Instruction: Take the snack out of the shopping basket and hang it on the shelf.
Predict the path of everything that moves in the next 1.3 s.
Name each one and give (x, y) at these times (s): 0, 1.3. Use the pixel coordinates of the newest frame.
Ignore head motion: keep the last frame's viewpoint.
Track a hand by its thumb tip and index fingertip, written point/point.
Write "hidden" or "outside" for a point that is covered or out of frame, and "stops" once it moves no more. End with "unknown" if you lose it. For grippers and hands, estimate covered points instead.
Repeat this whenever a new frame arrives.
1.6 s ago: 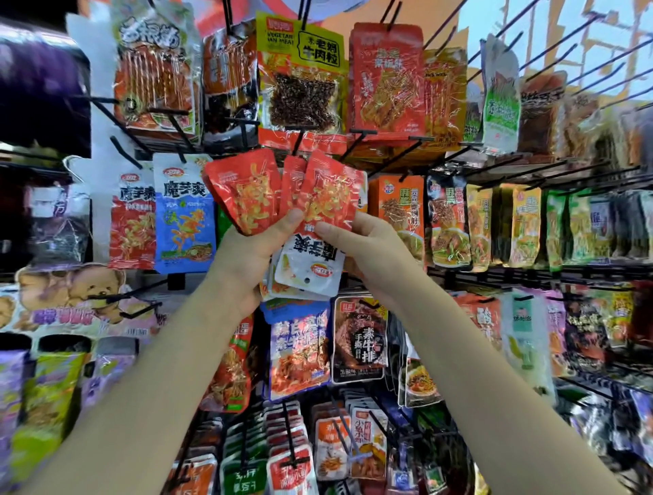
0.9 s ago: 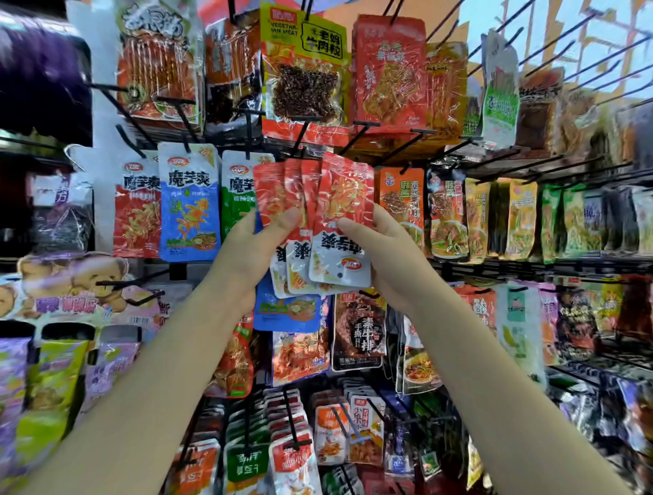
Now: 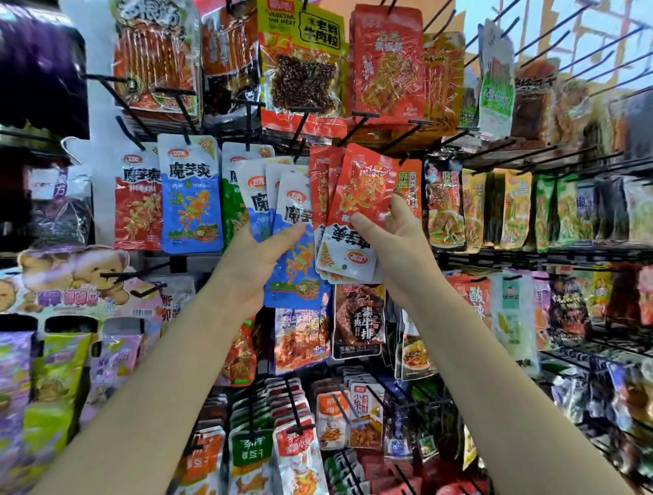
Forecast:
red konjac snack packet: (357, 212) (342, 239)
red konjac snack packet: (322, 194) (312, 282)
blue konjac snack packet: (296, 243) (271, 217)
left hand: (304, 229)/(307, 229) (291, 177)/(268, 209)
right hand: (356, 212)/(369, 197) (371, 226)/(368, 206)

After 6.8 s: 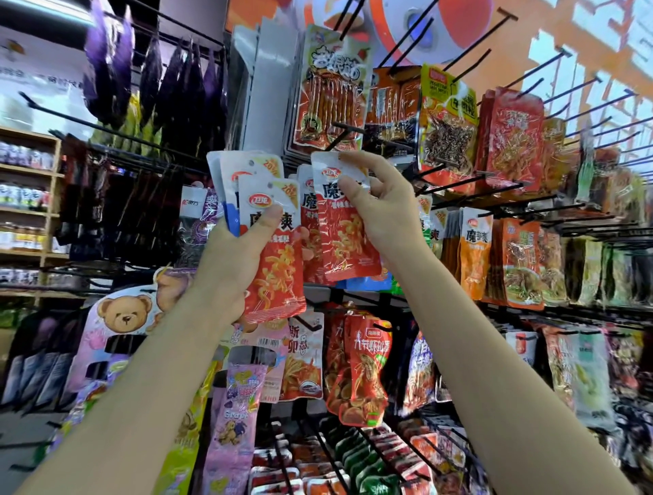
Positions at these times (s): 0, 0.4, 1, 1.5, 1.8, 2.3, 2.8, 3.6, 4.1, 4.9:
red konjac snack packet: (345, 217) (343, 219) (321, 222) (301, 224) hidden hidden hidden hidden hidden hidden
red konjac snack packet: hidden hidden (319, 224) (337, 214) (333, 214) (326, 228) (337, 224) stops
blue konjac snack packet: hidden hidden (270, 225) (258, 234) (257, 234) (262, 236) (376, 226) (385, 227) (380, 237) (367, 234)
blue konjac snack packet: hidden hidden hidden hidden (211, 199) (217, 204) (314, 222) (343, 236) (348, 237) (423, 230)
blue konjac snack packet: hidden hidden hidden hidden (200, 194) (203, 198) (239, 198) (289, 198) (291, 201) (343, 241)
right hand: (338, 176)/(337, 151) (333, 179)/(335, 155) (320, 209)/(338, 204) (332, 183)/(335, 154) (319, 177)/(328, 148) (331, 192)/(330, 178) (396, 188)/(392, 189) (393, 181)/(389, 163) (384, 190)/(386, 184) (391, 194)/(390, 178)

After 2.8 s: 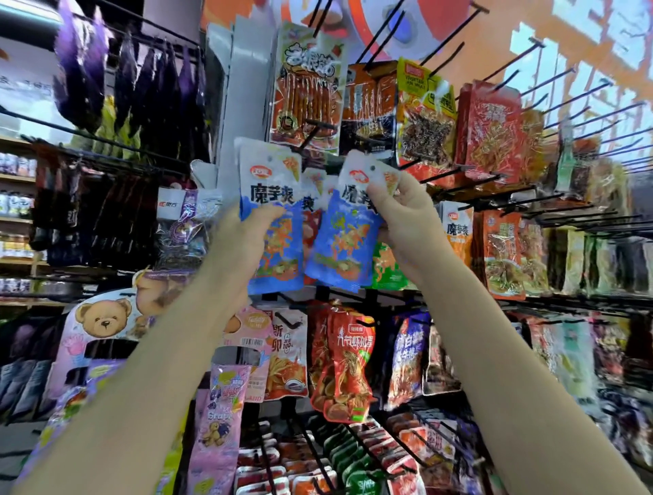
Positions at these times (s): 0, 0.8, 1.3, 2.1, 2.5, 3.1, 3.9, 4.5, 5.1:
blue konjac snack packet: (272, 219) (306, 233) (311, 233) (388, 224) (385, 230) (364, 234) (364, 234) (364, 234) hidden
blue konjac snack packet: (204, 198) (256, 197) (258, 200) (312, 238) (317, 238) (396, 233) (367, 223) (352, 232) (382, 241)
left hand: (284, 203)/(280, 221) (303, 218)/(291, 214) (312, 221)/(291, 215) (310, 228)/(318, 230) (316, 231)/(317, 231) (356, 227)/(331, 179) (342, 223)/(307, 162) (331, 239)/(321, 184) (490, 338)/(478, 306)
right hand: (368, 183)/(364, 185) (366, 177)/(362, 160) (357, 187)/(360, 181) (364, 190)/(363, 174) (358, 192)/(354, 174) (372, 183)/(399, 166) (348, 176)/(355, 162) (339, 233)/(347, 190) (508, 348)/(496, 333)

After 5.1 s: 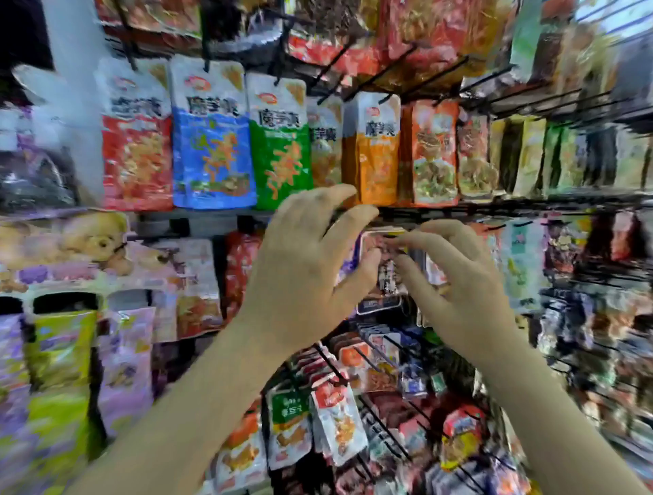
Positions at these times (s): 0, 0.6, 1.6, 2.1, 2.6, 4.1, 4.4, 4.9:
left hand: (365, 244)/(361, 208) outside outside outside outside outside outside outside
right hand: (398, 254)/(395, 239) outside outside outside outside outside outside outside

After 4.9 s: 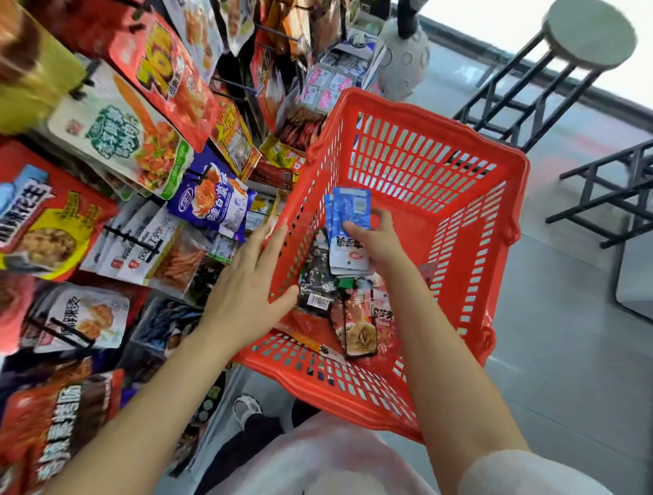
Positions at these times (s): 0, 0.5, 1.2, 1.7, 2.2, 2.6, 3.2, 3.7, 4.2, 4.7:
blue konjac snack packet: (351, 230) (324, 247) (344, 219) (422, 178) (210, 153) hidden hidden hidden hidden hidden
blue konjac snack packet: (332, 219) hidden hidden hidden (103, 39) hidden hidden hidden hidden hidden
bunch of blue and green snack packets: (347, 280) (340, 251) (329, 208) (378, 231) (211, 370) hidden hidden hidden hidden hidden
black snack packet: (317, 278) (317, 278) (317, 278) (270, 220) (189, 314) hidden hidden hidden hidden hidden
left hand: (298, 281)/(279, 216) (296, 281)/(281, 221) (295, 280)/(282, 224) (268, 218)/(252, 207) (188, 163)/(246, 154) unknown
right hand: (345, 227)/(367, 213) (312, 256)/(328, 255) (331, 235)/(336, 220) (394, 189)/(404, 171) (185, 183)/(172, 44) unknown

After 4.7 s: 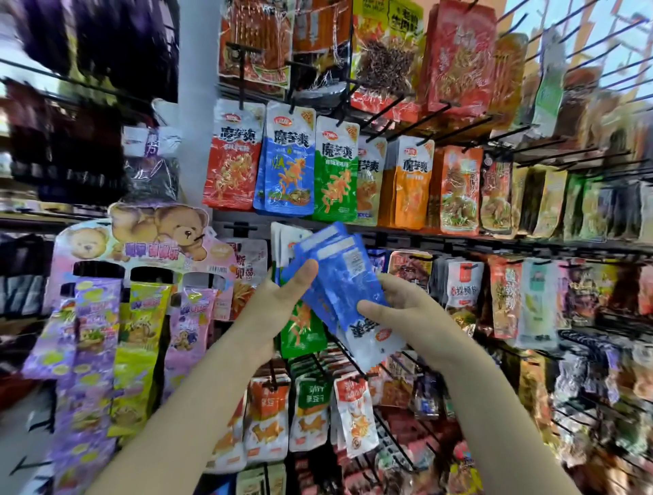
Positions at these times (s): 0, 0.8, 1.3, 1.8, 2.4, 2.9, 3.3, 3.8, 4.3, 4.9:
blue konjac snack packet: (357, 298) (346, 273) (306, 239) (341, 192) (306, 189) (300, 150) (296, 162) (295, 140) (295, 140) hidden
blue konjac snack packet: (321, 265) (313, 313) (296, 274) (265, 218) (246, 175) (235, 166) (226, 167) (257, 174) (265, 176) (288, 166)
bunch of blue and green snack packets: (298, 301) (278, 278) (259, 262) (220, 219) (211, 190) (198, 180) (191, 182) (216, 179) (230, 166) (221, 170)
left hand: (319, 261)/(315, 282) (292, 218)/(303, 253) (308, 243)/(317, 232) (266, 211)/(261, 201) (252, 164)/(245, 152) (242, 158)/(243, 154) (230, 165)/(233, 160) (251, 170)/(256, 159) (251, 146)/(260, 144) (228, 142)/(231, 142)
right hand: (356, 301)/(347, 281) (358, 258)/(361, 228) (318, 234)/(308, 230) (342, 197)/(343, 192) (295, 168)/(316, 136) (289, 113)/(298, 90) (286, 132)/(297, 115) (255, 149)/(262, 161) (269, 111)/(253, 143) (285, 136)/(306, 110)

